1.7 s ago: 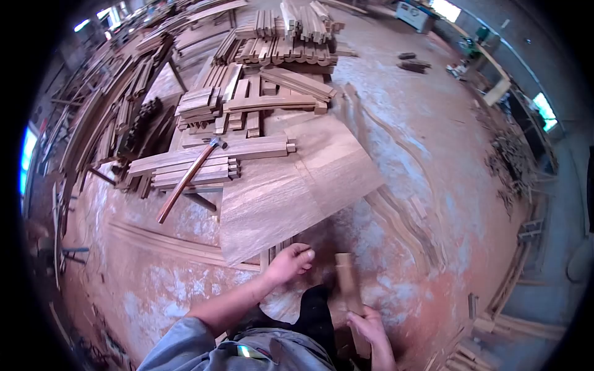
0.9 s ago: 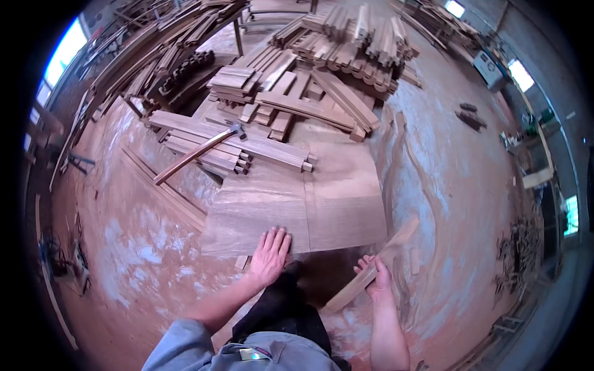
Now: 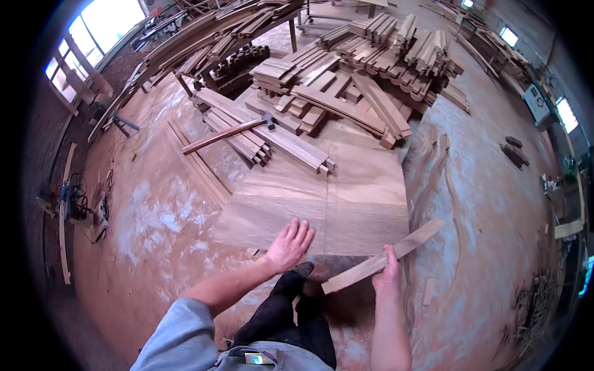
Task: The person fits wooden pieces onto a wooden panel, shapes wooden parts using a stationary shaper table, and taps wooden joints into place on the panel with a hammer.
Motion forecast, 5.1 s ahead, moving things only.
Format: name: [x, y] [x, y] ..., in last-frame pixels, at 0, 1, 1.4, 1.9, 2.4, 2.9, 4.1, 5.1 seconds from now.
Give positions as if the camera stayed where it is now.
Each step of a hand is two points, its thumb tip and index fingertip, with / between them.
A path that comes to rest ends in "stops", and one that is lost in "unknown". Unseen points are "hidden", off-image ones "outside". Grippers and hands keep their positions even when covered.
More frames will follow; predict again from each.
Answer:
thin wooden panel: [320, 202] [342, 243] [346, 233] [340, 200] [348, 182] [341, 172] [350, 176] [348, 180]
curved wooden rail with tenons: [385, 259] [413, 305] [430, 301] [500, 268] [508, 146] [486, 19] [502, 40] [480, 25]
left hand: [302, 248]/[310, 230] [266, 156]/[254, 149] [324, 276]/[340, 257] [342, 217]/[348, 211] [366, 155]/[388, 96] [389, 121]/[383, 106] [390, 131]/[376, 115] [385, 131]/[375, 119]
right hand: [390, 246]/[384, 249] [426, 292]/[418, 294] [441, 285]/[433, 287] [493, 300]/[497, 291] [500, 160]/[518, 153] [462, 36]/[470, 31] [482, 42]/[465, 36] [455, 28]/[443, 31]

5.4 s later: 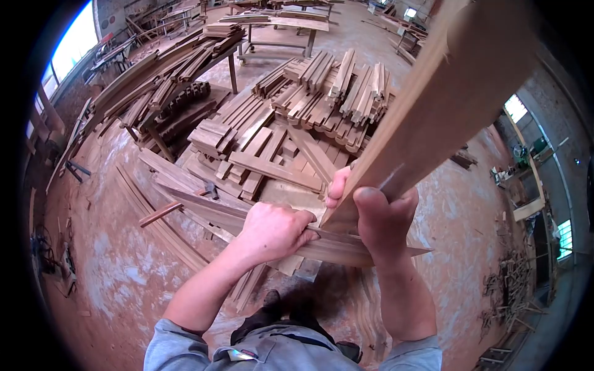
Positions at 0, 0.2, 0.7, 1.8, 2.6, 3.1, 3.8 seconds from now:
thin wooden panel: [292, 239] [294, 242] [295, 241] [294, 249] [299, 252] [264, 250] [251, 236]
curved wooden rail with tenons: [408, 148] [407, 148] [424, 175] [429, 205] [431, 174] [392, 239] [317, 292]
left hand: [313, 237]/[305, 223] [312, 240]/[304, 227] [313, 245]/[305, 232] [310, 253]/[298, 247] [314, 258]/[295, 249] [302, 259]/[290, 254] [287, 269]/[282, 271]
right hand: [355, 185]/[347, 178] [356, 186]/[348, 180] [381, 194]/[365, 193] [357, 237]/[358, 221] [349, 254]/[346, 209] [371, 289]/[349, 213] [340, 352]/[355, 262]

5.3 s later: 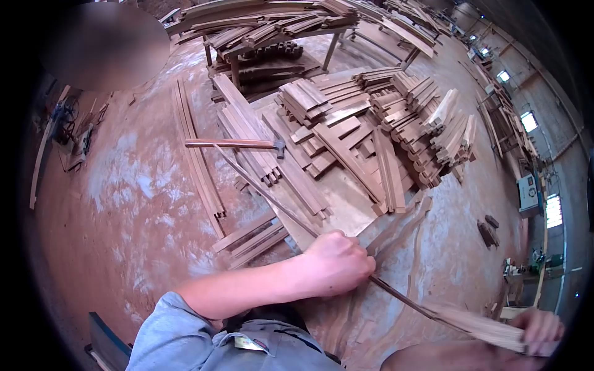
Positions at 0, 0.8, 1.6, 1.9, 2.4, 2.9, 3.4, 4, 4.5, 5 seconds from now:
thin wooden panel: [325, 243] [304, 290] [317, 227] [312, 220] [298, 220] stops
curved wooden rail with tenons: [492, 332] [373, 324] [378, 287] [366, 279] [382, 301] [343, 343] [322, 366] outside outside [140, 369]
claw hammer with wooden handle: [234, 144] [234, 144] [234, 144] [234, 144] [234, 144] [235, 128] [314, 302] outside hidden [80, 341]
left hand: [356, 271]/[352, 268] [286, 331]/[300, 323] [289, 278]/[307, 267] [292, 260]/[309, 251] [274, 223]/[289, 211] [210, 138]/[216, 131] [279, 324]/[288, 319] outside outside [131, 360]/[133, 355]

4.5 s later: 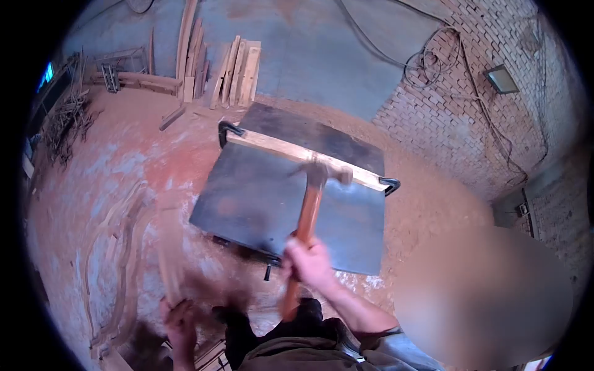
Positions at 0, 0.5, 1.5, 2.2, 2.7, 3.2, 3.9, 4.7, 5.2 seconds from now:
curved wooden rail with tenons: [174, 283] [252, 303] [273, 306] [271, 334] outside outside outside [312, 279] [375, 213]
claw hammer with wooden handle: [304, 232] [403, 216] [403, 215] [402, 212] [282, 291] hidden outside outside hidden
left hand: [192, 310]/[189, 303] [267, 314]/[267, 317] [290, 318]/[290, 321] [289, 341]/[288, 342] outside outside outside [337, 282]/[318, 273] [381, 214]/[363, 211]
right hand: [285, 241]/[287, 247] [401, 228]/[403, 224] [400, 223]/[403, 216] [400, 215]/[406, 211] [321, 293]/[312, 281] outside outside [364, 285]/[355, 275] [411, 235]/[408, 238]

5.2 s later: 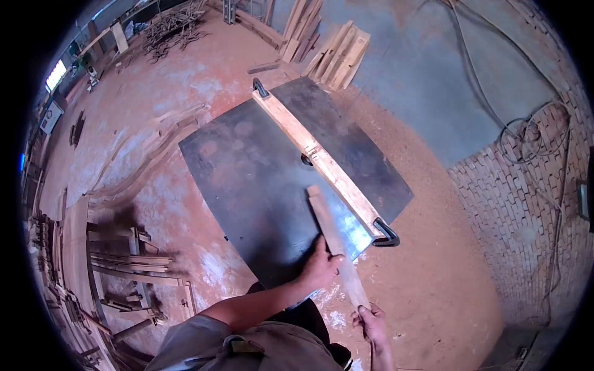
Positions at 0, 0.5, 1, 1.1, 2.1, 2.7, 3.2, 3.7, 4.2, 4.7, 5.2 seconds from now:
curved wooden rail with tenons: [339, 252] [353, 221] [356, 217] [350, 210] [301, 149] [277, 121] [251, 121] [353, 244] [357, 225] [344, 206] [319, 173]
left hand: [340, 258]/[328, 240] [350, 222]/[327, 208] [351, 219]/[324, 205] [344, 212]/[318, 199] [294, 148]/[273, 141] [271, 118]/[256, 116] [250, 121]/[250, 122] [347, 236]/[352, 233] [356, 223]/[329, 210] [339, 203]/[312, 193] [308, 167]/[284, 157]
right hand: [360, 306]/[357, 307] [393, 261]/[386, 265] [410, 266]/[395, 260] [407, 261]/[390, 254] [344, 195]/[334, 190] [304, 156]/[298, 153] [310, 187]/[301, 179] [397, 281]/[388, 278] [401, 268]/[398, 265] [395, 261]/[386, 251] [364, 226]/[355, 217]

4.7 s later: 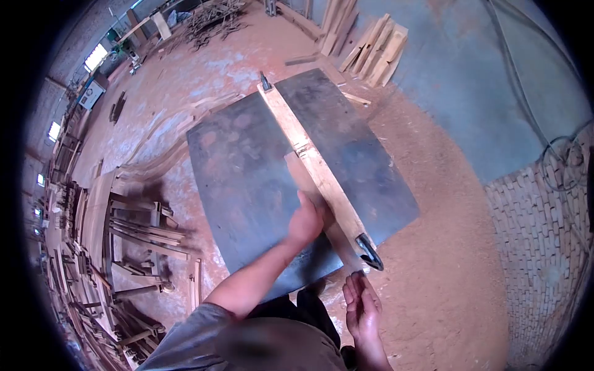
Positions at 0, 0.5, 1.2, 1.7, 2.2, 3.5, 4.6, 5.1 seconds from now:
thin wooden panel: [100, 213] [100, 213] [100, 213] [100, 213] [100, 213] [95, 215] [65, 201] [64, 202]
curved wooden rail with tenons: [323, 213] [301, 174] [265, 116] [226, 134] [143, 217] [106, 165] [42, 154] [43, 158]
left hand: [321, 209]/[295, 194] [295, 165]/[273, 153] [265, 109]/[254, 109] [220, 142]/[230, 133] [139, 233]/[151, 219] [101, 222]/[97, 218] [57, 203]/[57, 205] [58, 202]/[57, 205]
right hand: [366, 290]/[362, 275] [335, 241]/[330, 229] [278, 152]/[277, 150] [261, 206]/[259, 198] [176, 229]/[175, 222] [104, 161]/[105, 165] [40, 155]/[41, 155] [41, 165]/[42, 162]

